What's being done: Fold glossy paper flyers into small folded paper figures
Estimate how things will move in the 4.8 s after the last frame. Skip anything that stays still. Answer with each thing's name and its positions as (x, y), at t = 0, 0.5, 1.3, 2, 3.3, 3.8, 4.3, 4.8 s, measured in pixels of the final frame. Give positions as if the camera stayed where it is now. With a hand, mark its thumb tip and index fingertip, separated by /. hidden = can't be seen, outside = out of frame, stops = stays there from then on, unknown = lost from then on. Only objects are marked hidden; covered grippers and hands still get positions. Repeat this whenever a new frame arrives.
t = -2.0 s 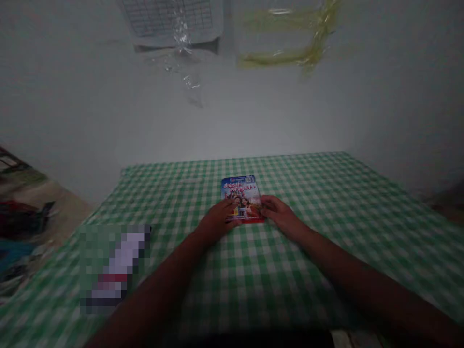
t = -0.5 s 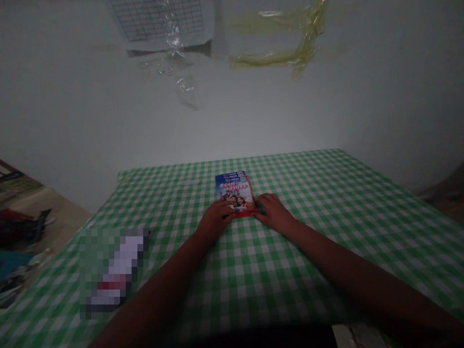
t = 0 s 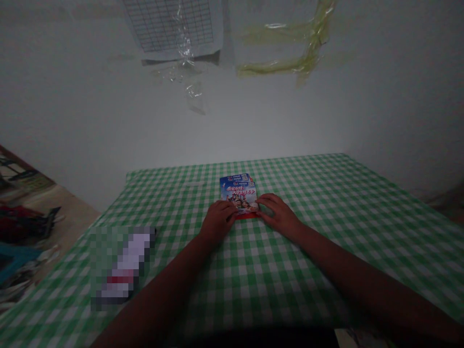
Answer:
glossy colorful flyer: (241, 199) (240, 216) (276, 200) (282, 205) (286, 204) stops
stack of glossy flyers: (239, 193) (239, 193) (239, 193) (240, 197) (226, 197) (215, 194) stops
left hand: (237, 214)/(240, 212) (240, 224)/(246, 221) (237, 216)/(240, 210) (237, 222)/(239, 210) (222, 215)/(227, 210) (208, 213)/(213, 207) stops
right hand: (258, 213)/(253, 204) (266, 226)/(259, 227) (314, 173)/(298, 191) (286, 207)/(299, 216) (237, 206)/(237, 207) (221, 206)/(220, 205) (219, 203)/(219, 201) (230, 197)/(229, 196)

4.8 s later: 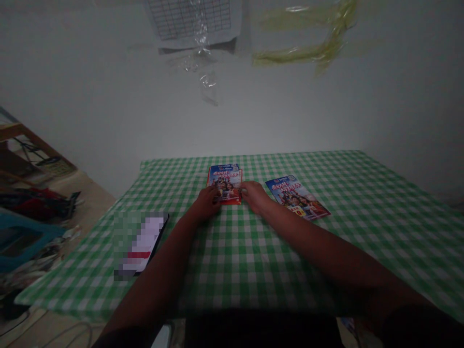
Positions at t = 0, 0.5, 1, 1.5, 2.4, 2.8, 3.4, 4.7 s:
glossy colorful flyer: (296, 197) (296, 197) (298, 200) (270, 202) (262, 216) (262, 216) (265, 220) (270, 222)
left hand: (218, 202)/(222, 198) (218, 197)/(222, 193) (220, 199)/(223, 184) (249, 221)/(254, 212) (246, 223)/(250, 215) (250, 232)/(251, 216) (254, 243)/(256, 217) (261, 241)/(267, 225)
right hand: (239, 188)/(238, 187) (238, 184)/(238, 184) (266, 220)/(266, 209) (261, 221)/(256, 212) (281, 243)/(261, 224) (287, 230)/(280, 230) (281, 225)/(275, 227) (278, 205)/(274, 202)

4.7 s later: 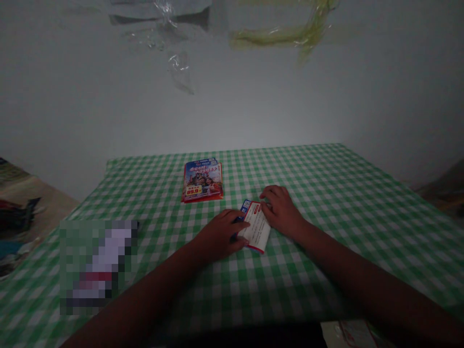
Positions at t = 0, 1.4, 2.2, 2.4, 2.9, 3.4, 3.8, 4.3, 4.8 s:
left hand: (245, 244)/(251, 227) (235, 232)/(244, 230) (234, 228)/(244, 223) (234, 227)/(243, 222) (237, 231)/(244, 223) (241, 241)/(246, 224) stops
right hand: (262, 204)/(258, 201) (260, 242)/(244, 225) (260, 243)/(244, 226) (260, 244)/(244, 227) (259, 244)/(244, 227) (259, 245)/(245, 227) (259, 245)/(244, 227) (259, 244)/(244, 227) (268, 226)/(255, 214)

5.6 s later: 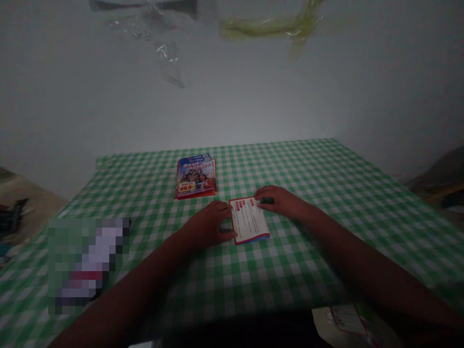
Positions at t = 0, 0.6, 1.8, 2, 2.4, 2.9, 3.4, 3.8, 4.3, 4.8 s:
glossy colorful flyer: (249, 219) (249, 220) (242, 221) (243, 221) (243, 220) (236, 220) stops
left hand: (235, 235)/(239, 218) (235, 235)/(238, 219) (230, 228)/(239, 219) (231, 233)/(247, 229) (234, 233)/(247, 229) (241, 235)/(240, 228) (240, 237)/(245, 218) (238, 234)/(247, 218) (238, 237)/(246, 223) (241, 244)/(243, 213)
right hand: (258, 206)/(252, 203) (263, 218)/(252, 200) (253, 227)/(248, 203) (253, 220)/(254, 192) (255, 200)/(259, 184) (254, 207)/(251, 194) (251, 208)/(249, 195) (249, 234)/(240, 205) (250, 226)/(245, 197) (250, 209)/(255, 181)

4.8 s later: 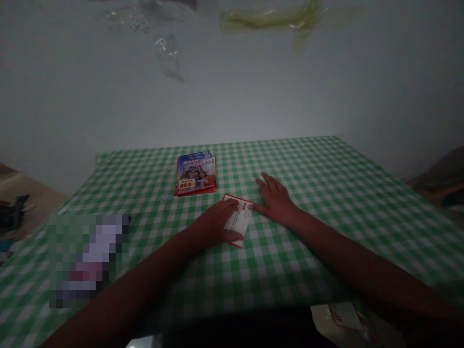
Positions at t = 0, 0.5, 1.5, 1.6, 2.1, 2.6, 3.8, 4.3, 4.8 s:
left hand: (241, 241)/(242, 210) (240, 242)/(242, 209) (246, 242)/(244, 213) (244, 245)/(244, 213) (243, 251)/(243, 213) (243, 246)/(243, 212) (232, 233)/(230, 188) (223, 236)/(226, 191) (230, 216)/(237, 207)
right hand: (249, 207)/(255, 179) (247, 214)/(249, 188) (247, 213)/(251, 187) (247, 212)/(252, 187) (260, 192)/(256, 184) (252, 204)/(252, 202) (250, 228)/(239, 220) (243, 245)/(226, 227) (241, 226)/(230, 218)

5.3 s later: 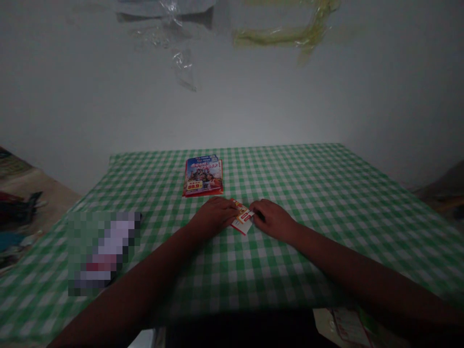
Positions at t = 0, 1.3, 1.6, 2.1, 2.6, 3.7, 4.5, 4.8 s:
left hand: (235, 218)/(239, 215) (242, 234)/(247, 225) stops
right hand: (253, 217)/(249, 215) (250, 229)/(244, 228) (250, 226)/(244, 224) (247, 230)/(243, 224) (247, 232)/(243, 224) (245, 234)/(242, 222) (257, 219)/(255, 218) (255, 218)/(256, 218)

